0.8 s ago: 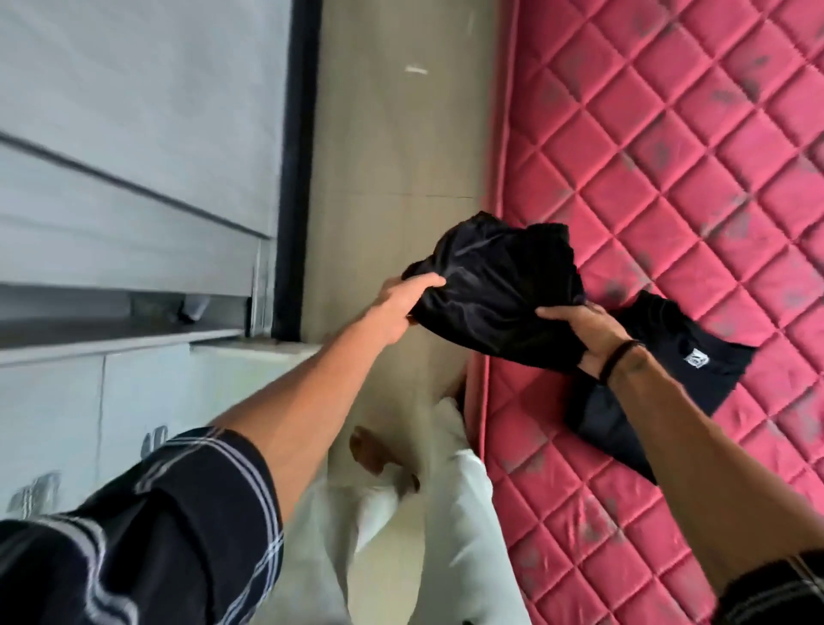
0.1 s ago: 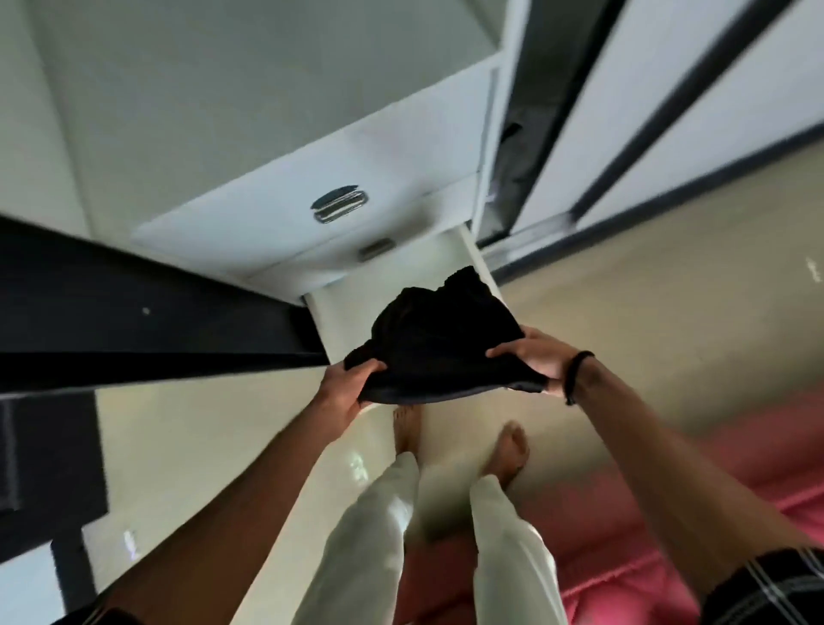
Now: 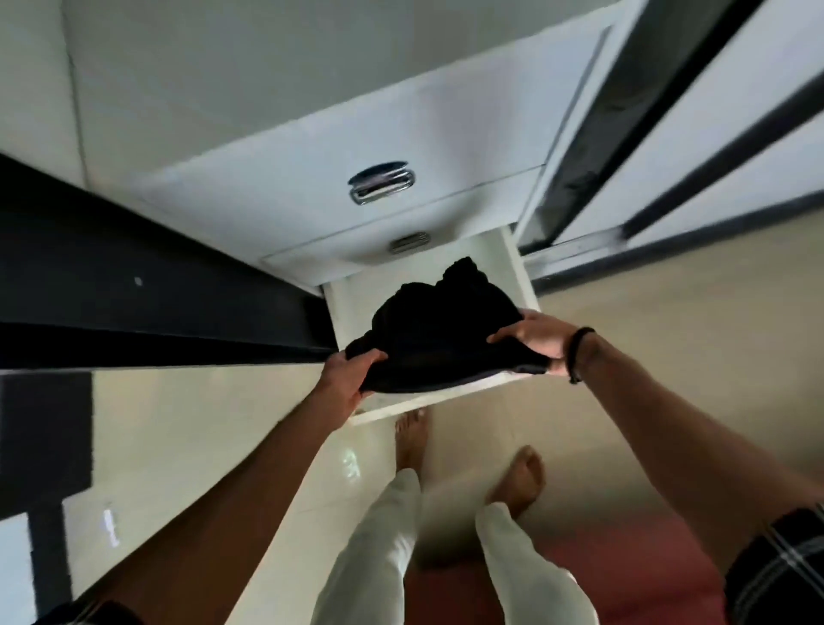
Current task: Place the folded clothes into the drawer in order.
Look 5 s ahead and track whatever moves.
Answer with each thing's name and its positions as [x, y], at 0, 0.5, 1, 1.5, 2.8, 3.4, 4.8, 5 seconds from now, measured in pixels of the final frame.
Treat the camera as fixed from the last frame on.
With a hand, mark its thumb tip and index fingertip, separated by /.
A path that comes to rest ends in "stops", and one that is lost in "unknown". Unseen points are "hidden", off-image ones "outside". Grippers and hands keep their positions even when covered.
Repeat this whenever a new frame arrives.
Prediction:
plain black folded garment: [444, 330] [428, 320] [438, 322] [438, 322] [438, 322] [438, 322] hidden hidden
black folded T-shirt with white label: outside outside outside outside outside [679, 573] [449, 318] [449, 318]
left hand: [385, 360]/[379, 354] [397, 359]/[382, 347] [450, 357]/[447, 354] [660, 529]/[647, 520] outside [694, 558]/[679, 539] [544, 380]/[548, 374] [671, 488]/[673, 481]
right hand: [494, 346]/[486, 332] [466, 331]/[471, 312] [510, 347]/[516, 334] [718, 577]/[706, 554] outside outside/[711, 605] [556, 377]/[560, 368] [691, 509]/[691, 496]

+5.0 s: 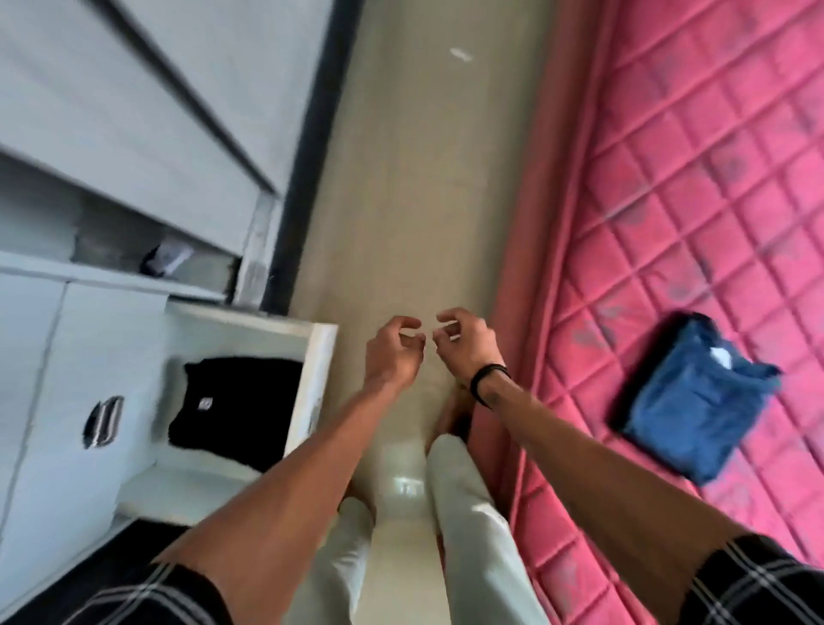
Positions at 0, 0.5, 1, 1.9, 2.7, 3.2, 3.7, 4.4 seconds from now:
blue folded T-shirt: [699, 399] [699, 399] [646, 396] [316, 394] [236, 411] [201, 448] [201, 448] hidden
white drawer: [232, 412] [232, 412] [232, 412] [232, 412] [232, 412] [232, 412] [229, 405] [161, 398]
left hand: [420, 338]/[421, 329] [685, 396]/[647, 369] [686, 395]/[631, 359] [280, 442]/[270, 443] [257, 441]/[249, 446] [283, 466]/[300, 470] [276, 473]/[283, 460] [157, 431]/[141, 431]
right hand: [441, 334]/[437, 323] [725, 418]/[751, 418] [713, 419]/[708, 413] [311, 391]/[310, 377] [257, 385]/[246, 375] [305, 430]/[306, 429] [337, 401]/[335, 401] [173, 405]/[157, 416]

